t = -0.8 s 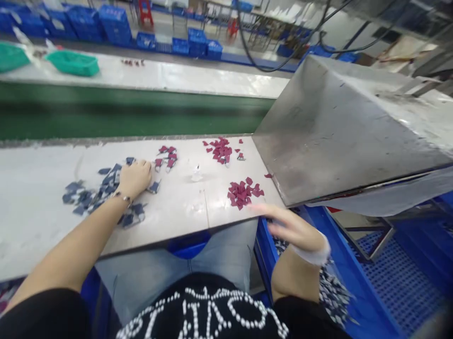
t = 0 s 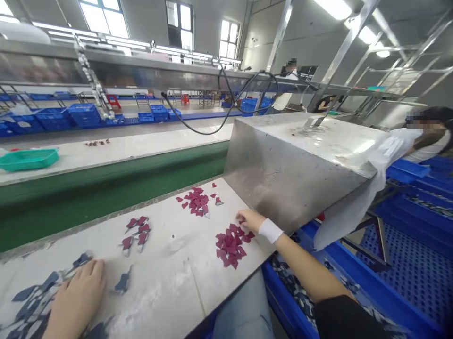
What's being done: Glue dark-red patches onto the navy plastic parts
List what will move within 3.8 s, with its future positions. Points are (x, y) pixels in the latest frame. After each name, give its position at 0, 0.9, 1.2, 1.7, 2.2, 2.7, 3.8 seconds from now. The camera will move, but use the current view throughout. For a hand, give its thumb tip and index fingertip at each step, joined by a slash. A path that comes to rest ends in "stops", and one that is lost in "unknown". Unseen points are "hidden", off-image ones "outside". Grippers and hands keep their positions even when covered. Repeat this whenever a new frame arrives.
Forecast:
dark-red patch: (240, 218) (245, 221) (225, 220) (211, 225) (204, 233) (202, 211) hidden
right hand: (235, 222)/(236, 218) (247, 225)/(247, 223) (230, 226)/(225, 223) (218, 228)/(217, 224) (207, 236)/(210, 236) (201, 214)/(203, 211) (242, 244)/(248, 246)

